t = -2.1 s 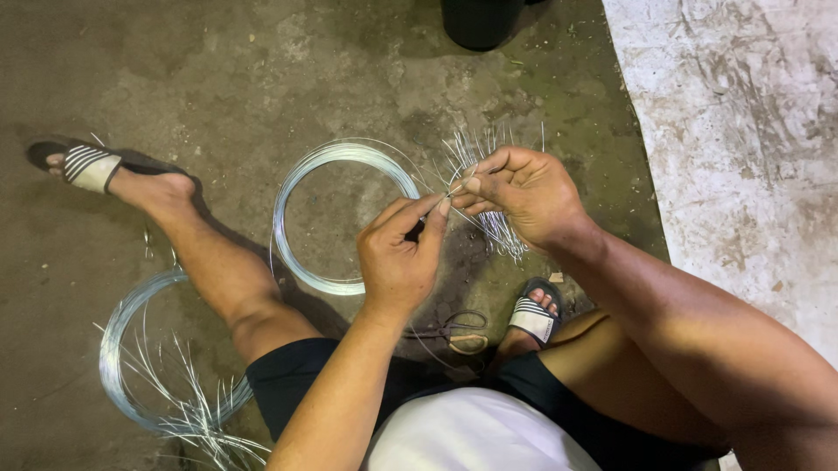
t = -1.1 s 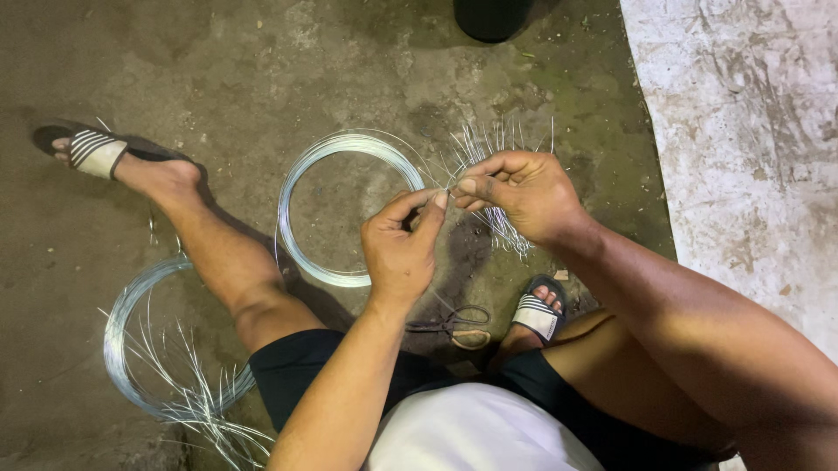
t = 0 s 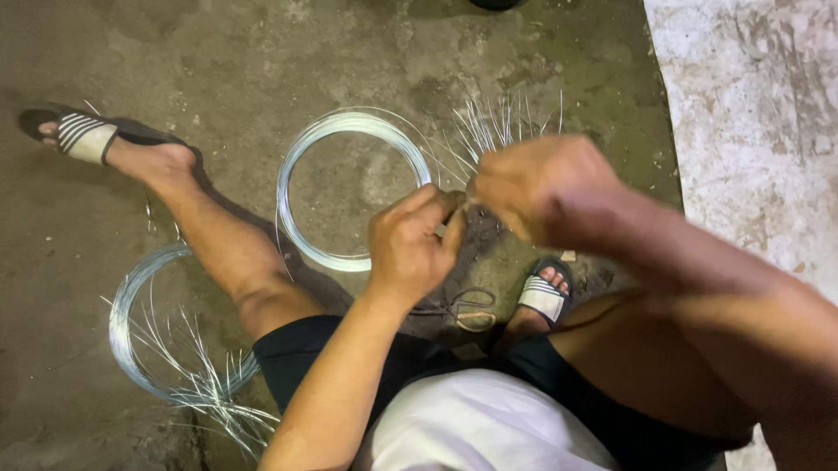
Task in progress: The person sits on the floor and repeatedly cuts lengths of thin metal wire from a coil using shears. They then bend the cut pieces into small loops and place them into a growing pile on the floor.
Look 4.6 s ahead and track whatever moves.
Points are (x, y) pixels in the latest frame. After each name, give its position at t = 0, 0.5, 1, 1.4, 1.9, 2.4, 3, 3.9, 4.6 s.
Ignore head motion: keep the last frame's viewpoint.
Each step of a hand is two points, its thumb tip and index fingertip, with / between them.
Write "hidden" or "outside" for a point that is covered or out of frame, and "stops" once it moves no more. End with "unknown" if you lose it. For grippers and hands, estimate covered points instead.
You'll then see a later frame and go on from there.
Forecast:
thin silver wire piece: (465, 200) (444, 198) (460, 208) (439, 199) (453, 201) (444, 196) (452, 197) (456, 205) (459, 209)
left hand: (459, 208)/(460, 195) (438, 196)/(437, 184) (454, 221)/(457, 208) (435, 199)/(434, 189) (451, 212)/(450, 202) (440, 207)/(440, 194) (448, 208)/(447, 198) (448, 216)/(449, 208) (458, 216)/(457, 211)
right hand: (487, 197)/(490, 194) (462, 202)/(452, 204) (478, 195)/(473, 192) (453, 202)/(441, 206) (469, 192)/(465, 188) (456, 203)/(448, 211) (470, 201)/(476, 198) (476, 213)/(478, 196) (481, 223)/(475, 204)

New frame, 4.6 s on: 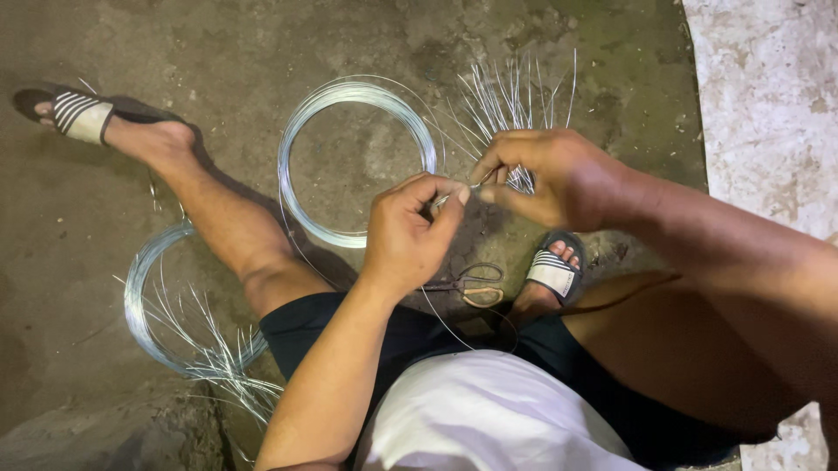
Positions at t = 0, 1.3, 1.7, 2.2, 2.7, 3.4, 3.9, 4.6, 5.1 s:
thin silver wire piece: (465, 188) (468, 198) (464, 188) (467, 193) (458, 161) (474, 167) (332, 164) (331, 182) (314, 186)
left hand: (464, 196)/(463, 191) (473, 204)/(472, 197) (461, 200)/(462, 191) (461, 204)/(461, 197) (453, 172)/(455, 164) (480, 178)/(504, 175) (345, 166)/(360, 165) (326, 181)/(340, 170) (319, 183)/(330, 168)
right hand: (488, 203)/(482, 183) (495, 190)/(491, 194) (494, 187)/(487, 175) (491, 197)/(492, 187) (494, 134)/(492, 139) (552, 99)/(551, 104) (500, 78)/(496, 73) (482, 274)/(474, 265) (464, 280)/(465, 274)

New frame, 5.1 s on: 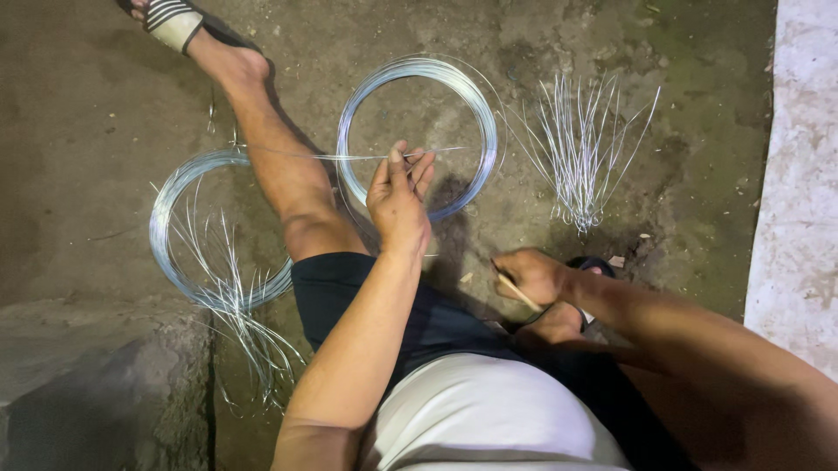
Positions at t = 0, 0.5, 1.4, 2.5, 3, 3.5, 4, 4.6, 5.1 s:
metal shears: (511, 283) (454, 196) (444, 218) (509, 248) (486, 261) stops
thin silver wire piece: (386, 157) (394, 161) (424, 187) (359, 216) (362, 223) hidden hidden hidden hidden
left hand: (394, 155)/(405, 143) (400, 161)/(413, 149) (403, 170)/(429, 156) (380, 186)/(407, 177) (378, 194)/(406, 181) (214, 230)/(235, 222) (403, 170)/(398, 160) (558, 241)/(564, 240) (555, 253)/(553, 253)
right hand: (498, 290)/(498, 284) (445, 211)/(444, 216) (441, 242)/(439, 242) (515, 263)/(532, 263) (447, 210)/(439, 190) (502, 150)/(500, 147) (589, 238)/(584, 238) (631, 358)/(607, 328) (622, 353)/(610, 340)

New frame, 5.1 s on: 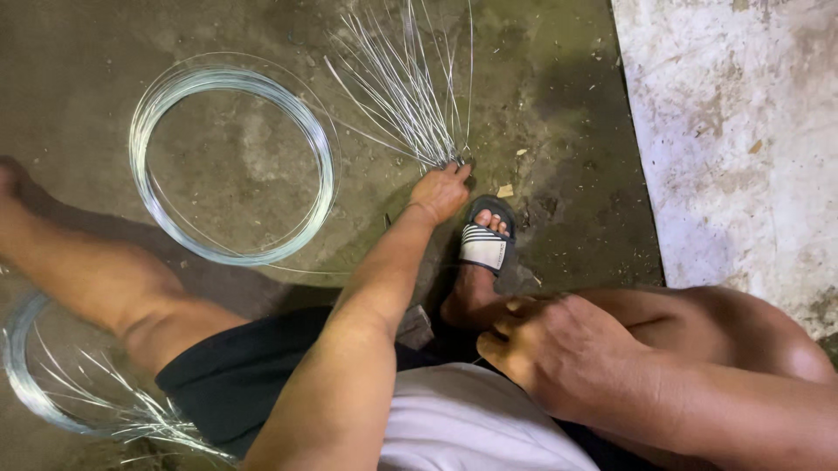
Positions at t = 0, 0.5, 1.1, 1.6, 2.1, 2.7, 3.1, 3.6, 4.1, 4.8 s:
thin silver wire piece: hidden (501, 65) (375, 177) (362, 245) (347, 235) (306, 273) (324, 268) (332, 273) (340, 269) (336, 302)
left hand: (457, 196)/(456, 193) (526, 110)/(532, 94) (384, 181)/(360, 97) (354, 257)/(295, 180) (343, 258)/(355, 241) (294, 320)/(282, 299) (312, 315)/(303, 292) (322, 317)/(313, 294) (331, 303)/(333, 282) (332, 328)/(325, 320)
right hand: (520, 367)/(507, 351) (514, 370)/(508, 362) (445, 275)/(441, 259) (379, 238)/(382, 232) (369, 195)/(381, 196) (384, 191)/(377, 196) (382, 200)/(375, 201) (368, 234)/(356, 231) (377, 237)/(368, 239) (379, 313)/(377, 307)

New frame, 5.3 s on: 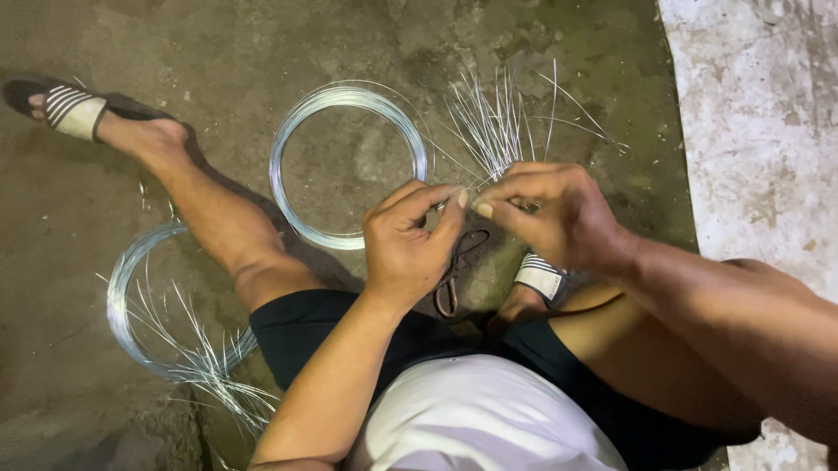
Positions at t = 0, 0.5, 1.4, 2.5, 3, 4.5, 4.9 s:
thin silver wire piece: (469, 199) (495, 215) (479, 215) (475, 210) (479, 214) (477, 225) (488, 236)
left hand: (460, 202)/(461, 189) (476, 227)/(482, 214) (471, 223)/(472, 208) (474, 221)/(470, 216) (465, 229)/(469, 218) (470, 237)/(477, 226) (481, 256)/(488, 240)
right hand: (486, 212)/(478, 206) (495, 202)/(487, 199) (490, 218)/(476, 220) (495, 210)/(491, 208) (501, 206)/(490, 195) (496, 227)/(497, 218) (500, 232)/(506, 247)

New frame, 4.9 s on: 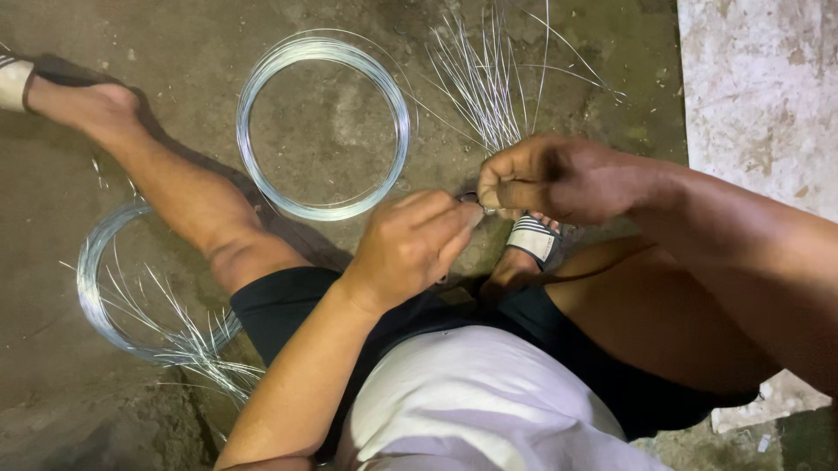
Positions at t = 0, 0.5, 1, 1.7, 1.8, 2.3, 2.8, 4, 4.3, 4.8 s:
metal shears: (448, 254) (448, 254) (448, 254) (448, 254) (448, 254) (448, 254) (448, 254) (306, 144) (194, 112) (193, 90)
thin silver wire piece: (478, 205) (469, 203) (481, 221) (470, 168) (484, 162) (472, 194) (258, 155) (56, 200) (46, 214) (96, 214)
left hand: (471, 229)/(477, 211) (460, 218)/(461, 201) (469, 235)/(474, 216) (461, 184)/(464, 174) (471, 177)/(479, 167) (459, 206)/(464, 204) (274, 158)/(285, 152) (85, 194)/(94, 175) (121, 207)/(128, 187) (159, 205)/(173, 190)
right hand: (491, 201)/(499, 216) (487, 211)/(485, 193) (496, 225)/(491, 206) (514, 162)/(518, 169) (528, 126)/(532, 142) (561, 181)/(555, 152) (507, 191)/(496, 173) (419, 157)/(423, 139) (402, 95)/(392, 75) (393, 104)/(388, 84)

